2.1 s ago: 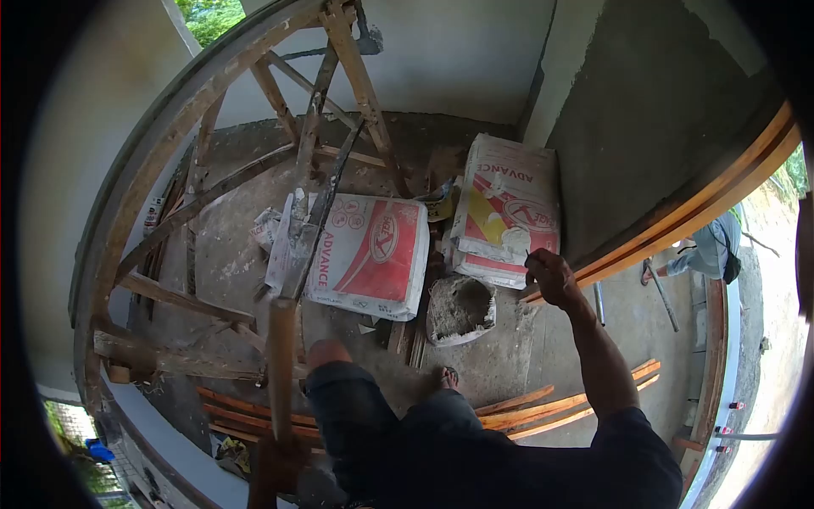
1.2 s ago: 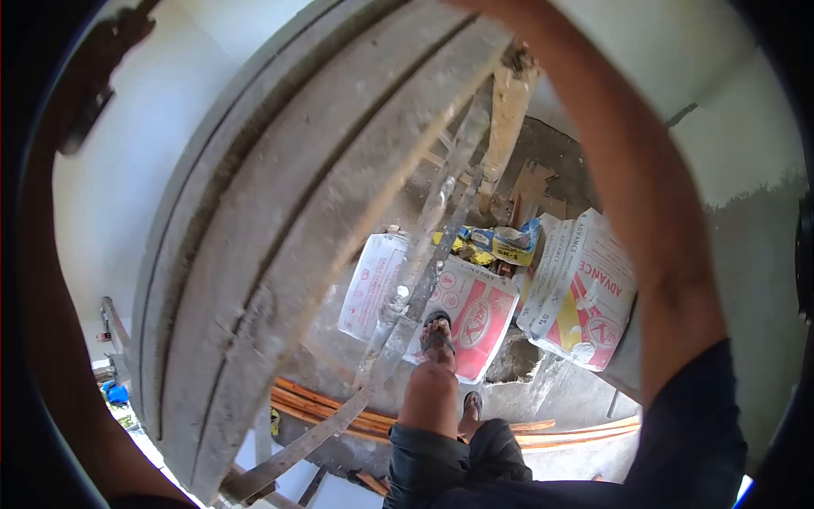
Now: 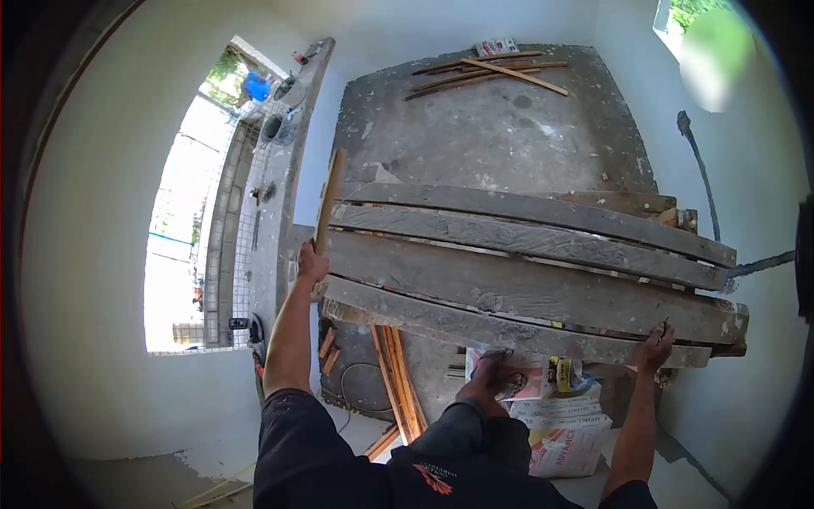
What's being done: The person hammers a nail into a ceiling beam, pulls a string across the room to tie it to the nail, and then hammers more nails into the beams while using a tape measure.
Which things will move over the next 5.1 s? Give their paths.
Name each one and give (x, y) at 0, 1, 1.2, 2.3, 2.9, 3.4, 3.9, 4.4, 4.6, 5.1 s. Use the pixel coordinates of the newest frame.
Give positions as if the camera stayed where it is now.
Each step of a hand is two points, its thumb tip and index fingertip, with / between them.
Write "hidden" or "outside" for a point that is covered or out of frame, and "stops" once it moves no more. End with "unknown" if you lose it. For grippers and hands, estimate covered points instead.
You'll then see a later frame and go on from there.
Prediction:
claw hammer with wooden handle: (324, 216) (512, 208) (513, 208) (570, 187) hidden hidden hidden hidden hidden hidden
left hand: (324, 258)/(319, 245) (505, 244)/(486, 230) (503, 246)/(487, 230) (553, 213)/(527, 207) unknown

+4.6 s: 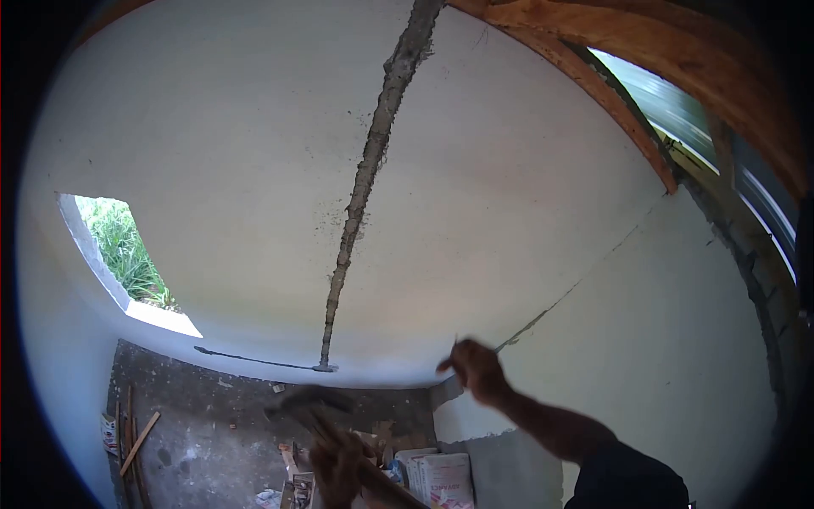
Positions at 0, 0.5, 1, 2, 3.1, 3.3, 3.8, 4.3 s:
claw hammer with wooden handle: (348, 456) (386, 377) (473, 221) (546, 105) (547, 137) (533, 114) (541, 133) (540, 102)
metal nail: (455, 341) (483, 37) (483, 43) (483, 45) (486, 38) stops
left hand: (359, 447)/(360, 450) (391, 373)/(389, 371) (477, 165)/(474, 180) (500, 71)/(516, 79) (495, 100)/(510, 108) (494, 79)/(507, 90) (497, 94)/(510, 103) (500, 74)/(515, 84)
right hand: (456, 348)/(454, 361) (481, 43)/(482, 46) (479, 34)/(479, 35) (483, 37)/(483, 40) (523, 41)/(526, 24) stops

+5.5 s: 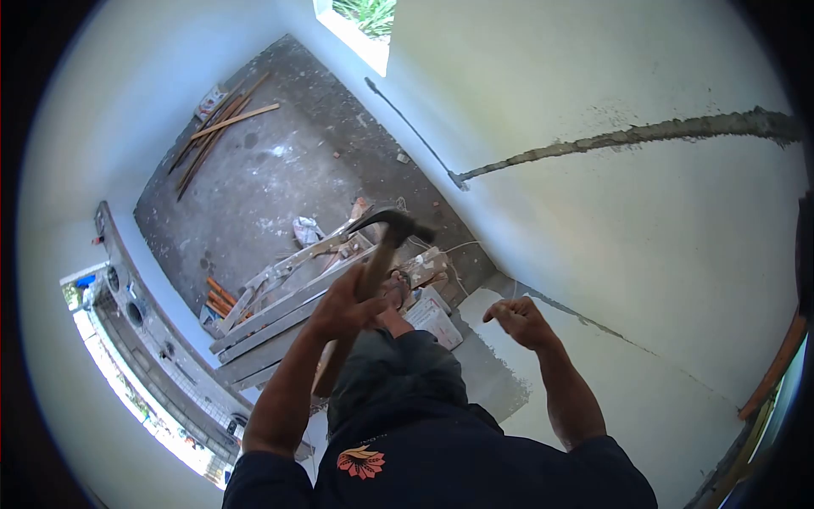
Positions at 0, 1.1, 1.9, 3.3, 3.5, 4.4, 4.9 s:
claw hammer with wooden handle: (360, 295) (283, 348) stops
thin white string: (450, 260) hidden (214, 384) (263, 276) (272, 252) (289, 241) (182, 223)
left hand: (384, 307)/(376, 283) (310, 387)/(313, 388) (110, 401)/(115, 406) (239, 319)/(248, 319) (208, 294)/(217, 297) (166, 303)/(171, 290) (67, 276)/(71, 266)
right hand: (495, 306)/(490, 321) (342, 317)/(358, 322) (447, 305)/(463, 308) (240, 289)/(236, 299) (354, 227)/(344, 228) (357, 284)/(378, 241) (293, 307)/(308, 308)

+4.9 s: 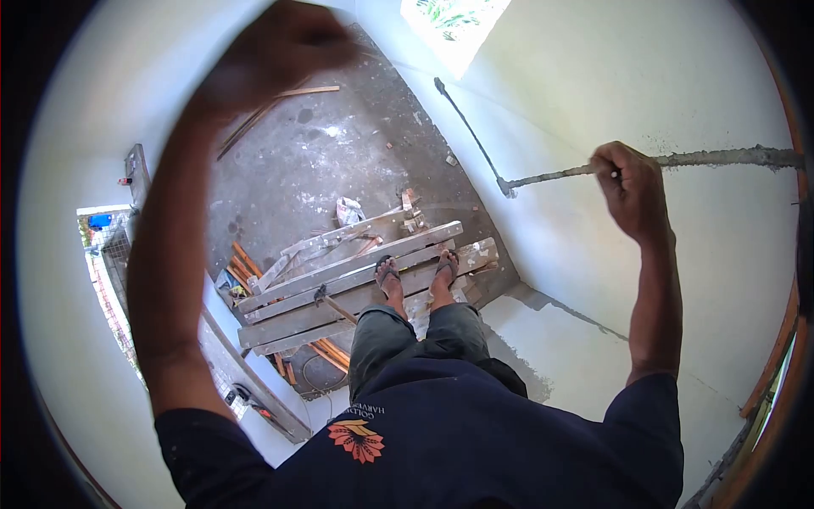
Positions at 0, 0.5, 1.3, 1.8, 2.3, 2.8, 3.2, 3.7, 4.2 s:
thin white string: (477, 95) (478, 86) (481, 66) (349, 77) (361, 166) (408, 201) (338, 146) (301, 151) (359, 164)
right hand: (603, 158)/(606, 162) (656, 186)/(657, 190) (499, 76)/(473, 88) (613, 134)/(611, 138) (511, 106)/(497, 96) (609, 145)/(605, 160) (612, 167)/(610, 175) (612, 164)/(611, 175) (412, 165)/(400, 169)

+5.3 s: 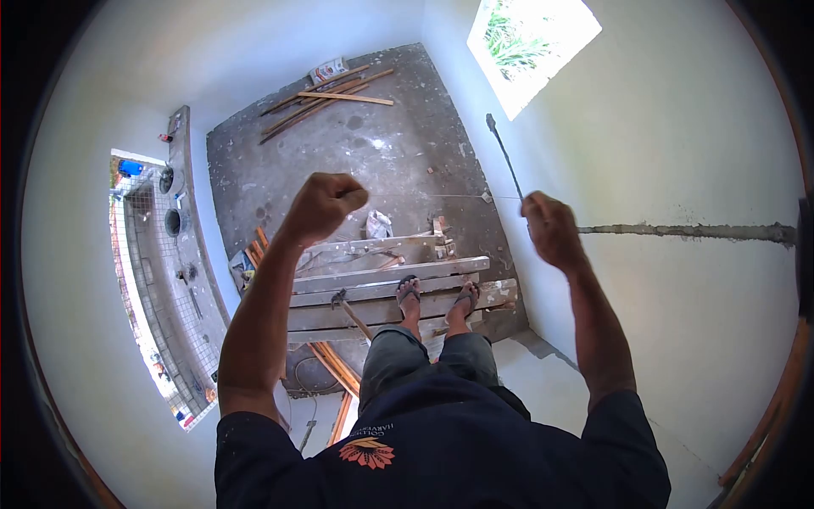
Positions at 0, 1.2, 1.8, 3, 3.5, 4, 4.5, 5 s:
thin white string: (445, 196) (408, 207) (486, 202) hidden hidden hidden hidden hidden
left hand: (370, 198)/(369, 203) (360, 172)/(377, 207) (335, 181)/(330, 167) (473, 263)/(472, 260) (452, 262)/(450, 264) (446, 270)/(447, 261) (452, 240)/(456, 255) (467, 228)/(470, 241)
right hand: (526, 205)/(522, 212) (448, 222)/(445, 242) (502, 216)/(494, 233) (491, 254)/(498, 266) (476, 258)/(474, 256) (459, 265)/(459, 264) (465, 257)/(465, 246) (475, 243)/(482, 231)

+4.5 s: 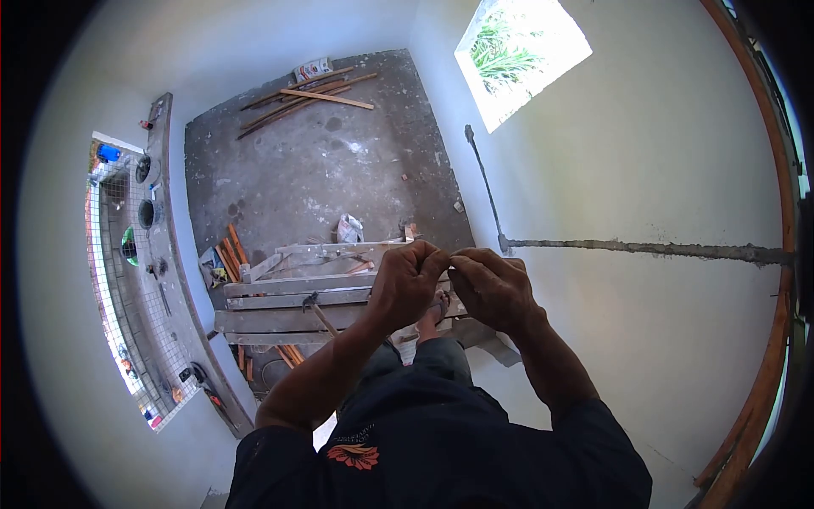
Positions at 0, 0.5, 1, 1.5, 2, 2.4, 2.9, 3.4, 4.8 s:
thin white string: hidden hidden (482, 271) (510, 251) (497, 243) (500, 250) (501, 260) (507, 254) (522, 256)
left hand: (443, 253)/(445, 268) (459, 242)/(459, 254) (476, 261)/(469, 269) (499, 257)/(500, 247) (489, 246)/(485, 249) (497, 258)/(494, 259) (495, 256)/(491, 257) (502, 256)/(501, 254) (516, 260)/(518, 263)
right hand: (456, 270)/(458, 260) (466, 257)/(473, 246) (492, 276)/(496, 273) (506, 254)/(507, 252) (504, 264)/(506, 260) (501, 257)/(502, 260) (508, 261)/(506, 259) (514, 253)/(507, 258) (532, 254)/(535, 256)

